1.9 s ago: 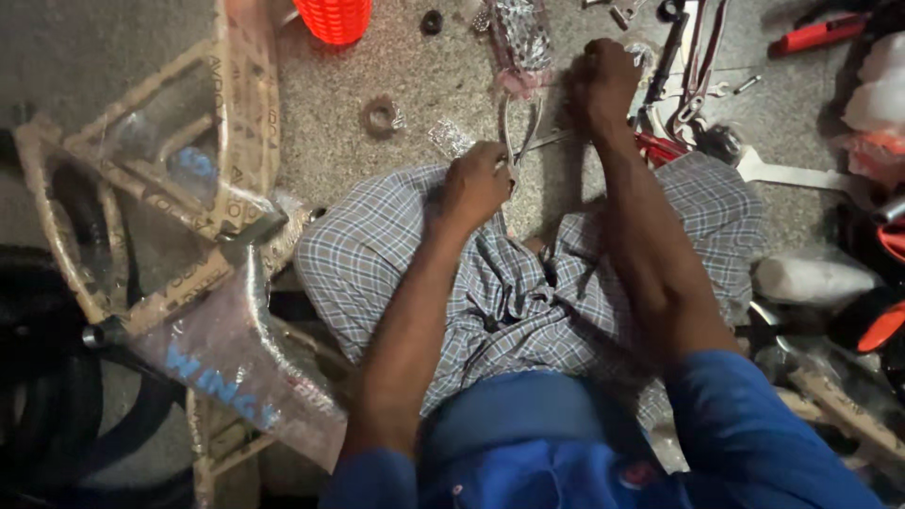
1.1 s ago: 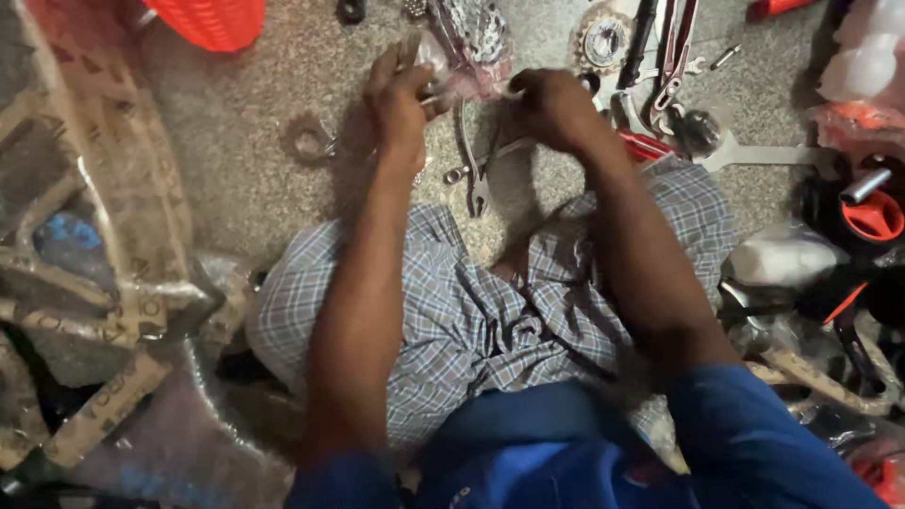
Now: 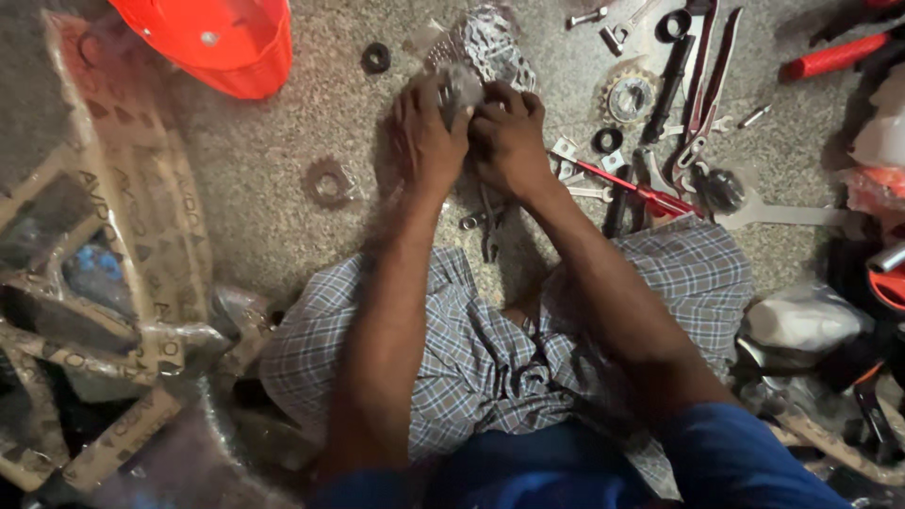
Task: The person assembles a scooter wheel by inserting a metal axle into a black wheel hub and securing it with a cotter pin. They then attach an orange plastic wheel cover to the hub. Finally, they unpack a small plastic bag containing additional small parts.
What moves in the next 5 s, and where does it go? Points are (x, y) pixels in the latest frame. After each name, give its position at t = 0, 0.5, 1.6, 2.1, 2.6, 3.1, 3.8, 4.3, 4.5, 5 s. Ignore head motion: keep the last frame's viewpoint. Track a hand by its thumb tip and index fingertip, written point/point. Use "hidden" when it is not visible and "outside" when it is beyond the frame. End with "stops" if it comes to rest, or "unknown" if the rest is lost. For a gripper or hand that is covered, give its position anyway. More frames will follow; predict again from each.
small clear plastic parts bag: (458, 89) (430, 98) (459, 129) (454, 114) (452, 112) (453, 110) (439, 107) (465, 118) (463, 129) (459, 106)
left hand: (463, 111)/(437, 77) (414, 92)/(426, 63) (452, 94)/(462, 110) (427, 80)/(451, 93) (449, 87)/(452, 91) (422, 76)/(434, 79) (417, 67)/(421, 78) (450, 77)/(455, 87) (451, 82)/(459, 87) (444, 73)/(437, 72)
right hand: (473, 149)/(469, 127) (501, 99)/(505, 89) (490, 132)/(490, 134) (489, 127)/(495, 113) (477, 137)/(481, 128) (478, 125)/(484, 119) (560, 99)/(557, 100) (490, 123)/(493, 105) (535, 97)/(528, 81) (488, 119)/(496, 99)

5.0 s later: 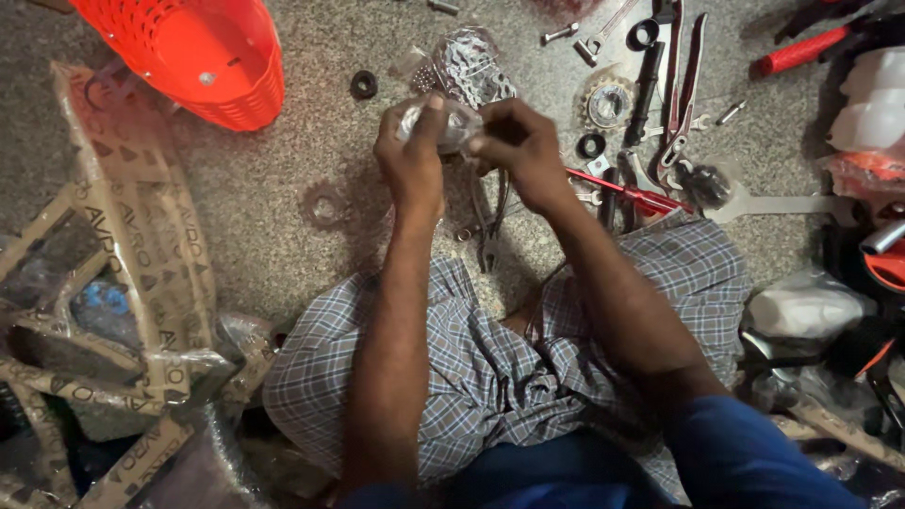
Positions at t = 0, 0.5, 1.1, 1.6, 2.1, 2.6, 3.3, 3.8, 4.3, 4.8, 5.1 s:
small clear plastic parts bag: (450, 127) (481, 138) (460, 136) (451, 128) (460, 131) (461, 134) (492, 117) (502, 140) (426, 142) (372, 190) (457, 220)
left hand: (434, 98)/(428, 97) (465, 111)/(471, 119) (444, 98)/(453, 107) (417, 96)/(441, 107) (433, 102)/(444, 104) (474, 120)/(464, 108) (471, 121)/(463, 98) (498, 139)/(492, 131) (391, 117)/(391, 102) (455, 131)/(437, 107) (484, 141)/(474, 127)
right hand: (479, 138)/(485, 119) (501, 114)/(505, 117) (475, 134)/(479, 123) (474, 141)/(478, 124) (484, 129)/(484, 121) (483, 115)/(463, 110) (513, 115)/(514, 86) (522, 99)/(477, 113) (513, 98)/(474, 113) (514, 96)/(477, 105) (530, 89)/(479, 96)

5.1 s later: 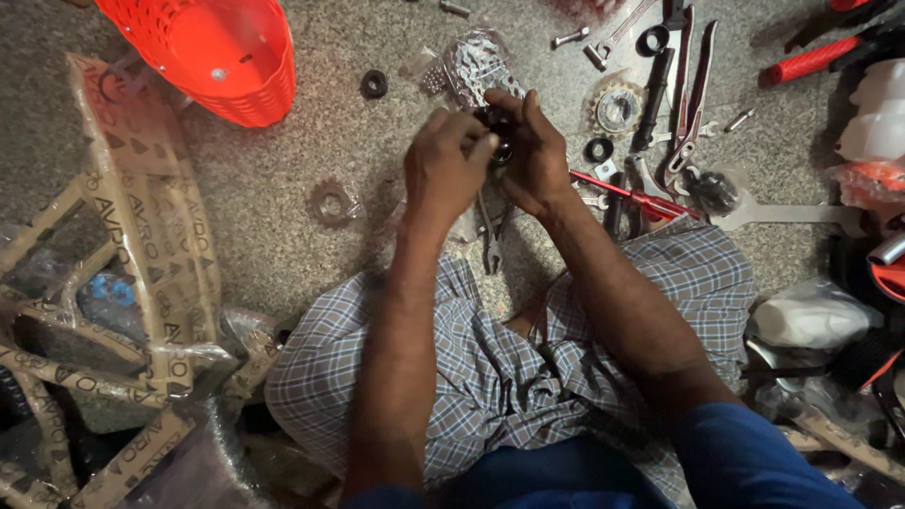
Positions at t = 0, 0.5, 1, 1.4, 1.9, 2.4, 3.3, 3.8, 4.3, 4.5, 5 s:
small clear plastic parts bag: (464, 223) (489, 229) (496, 224) (493, 228) (491, 227) (490, 233) (499, 222) (499, 228) (487, 213) (469, 201) (508, 232)
bunch of black metal rings: (496, 136) (503, 119) (516, 119) (518, 120) (515, 115) (497, 123) (512, 127) (514, 134) (534, 109) (532, 104) (566, 115)
left hand: (492, 144)/(482, 131) (514, 162)/(523, 123) (521, 154)/(516, 135) (519, 153)/(509, 128) (516, 147)/(498, 125) (510, 145)/(488, 136) (534, 147)/(520, 126) (529, 152)/(512, 138) (473, 178)/(447, 148) (450, 163)/(452, 140) (500, 189)/(493, 172)
right hand: (539, 93)/(488, 100) (545, 94)/(502, 97) (557, 98)/(528, 88) (551, 97)/(531, 92) (569, 92)/(524, 83) (541, 108)/(509, 89) (564, 92)/(526, 104) (532, 106)/(509, 115) (533, 102)/(537, 94) (535, 98)/(543, 80) (519, 200)/(520, 169)

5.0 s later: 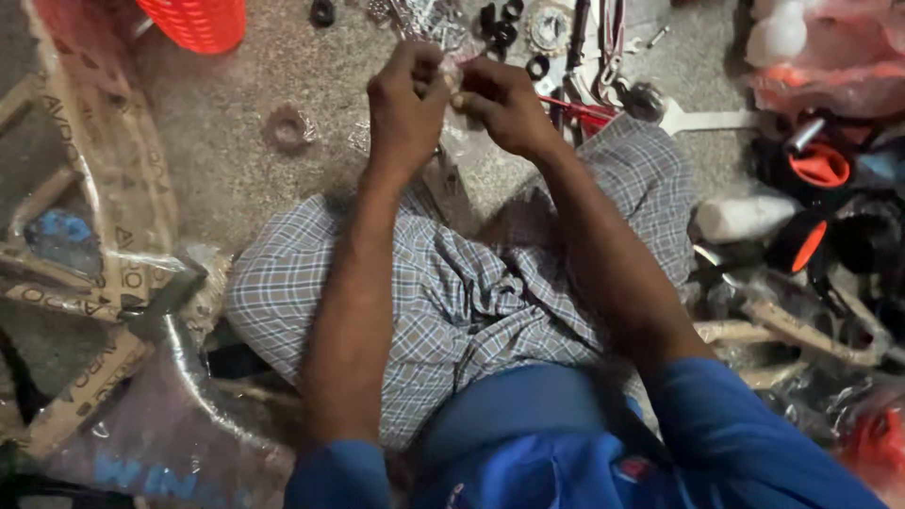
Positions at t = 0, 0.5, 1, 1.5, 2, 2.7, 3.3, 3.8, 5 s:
small clear plastic parts bag: (645, 102) (645, 102) (649, 111) (456, 110) (393, 36) (414, 63) (413, 69) (439, 94) (430, 92)
left hand: (440, 73)/(431, 53) (424, 99)/(414, 77) (425, 79)/(410, 64) (454, 66)/(460, 68) (338, 28)/(404, 21) (374, 43)/(422, 40) (380, 40)/(428, 58) (426, 62)/(428, 82) (422, 52)/(426, 74)
right hand: (464, 101)/(463, 73) (691, 119)/(705, 85) (655, 112)/(672, 112) (494, 88)/(490, 45) (444, 88)/(449, 71) (443, 99)/(451, 90) (439, 83)/(443, 67) (440, 92)/(443, 84) (447, 82)/(440, 65)

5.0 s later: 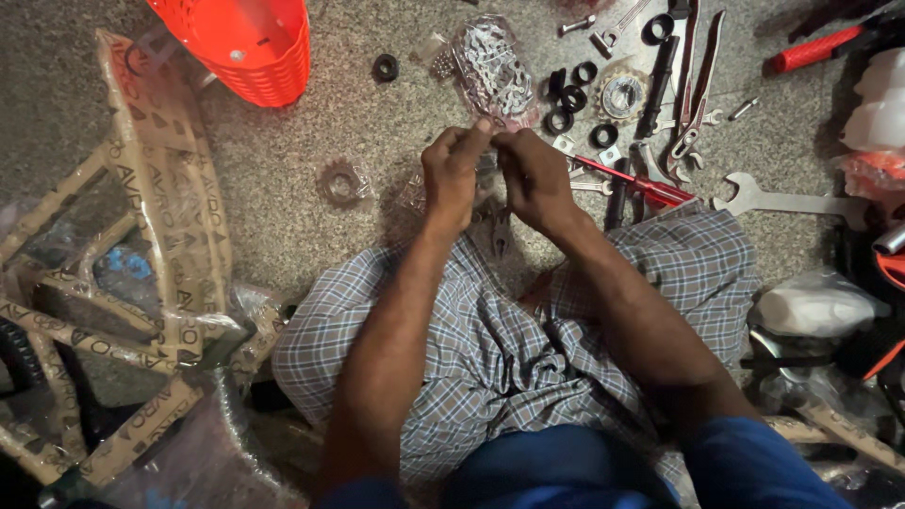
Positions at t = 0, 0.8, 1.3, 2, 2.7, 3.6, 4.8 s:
small clear plastic parts bag: (488, 170) (475, 170) (450, 146) (475, 169) (477, 152) (511, 145) (496, 136)
left hand: (483, 123)/(484, 140) (471, 123)/(469, 149) (435, 104)/(446, 121) (475, 124)/(468, 145) (481, 124)/(467, 136) (496, 124)/(482, 122) (455, 128)/(450, 127)
right hand: (507, 155)/(502, 140) (500, 175)/(487, 162) (537, 133)/(540, 129) (493, 168)/(494, 159) (493, 163)/(501, 162) (550, 123)/(524, 130) (525, 137)/(509, 132)

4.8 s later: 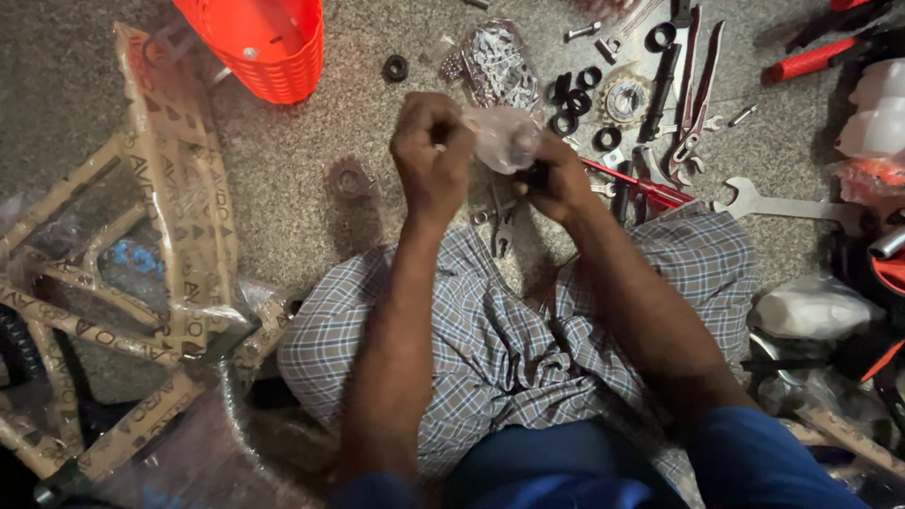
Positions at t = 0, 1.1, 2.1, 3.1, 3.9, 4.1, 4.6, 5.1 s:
small clear plastic parts bag: (502, 139) (525, 164) (545, 212) (552, 187) (540, 212) (572, 167) (545, 149) hidden
bunch of black bearing cups and rings: (532, 175) (557, 135) (550, 131) stops
left hand: (463, 129)/(460, 127) (497, 135)/(492, 131) (430, 158)/(437, 142) (440, 179)/(440, 161) (510, 175)/(507, 164) (492, 165)/(488, 152) (505, 167)/(504, 151) (505, 170)/(498, 159)
right hand: (530, 141)/(514, 136) (563, 136)/(577, 94) (546, 191)/(555, 180) (562, 170)/(581, 168) (539, 191)/(546, 193) (580, 145)/(578, 144) (571, 127)/(568, 131) (884, 320)/(885, 310)

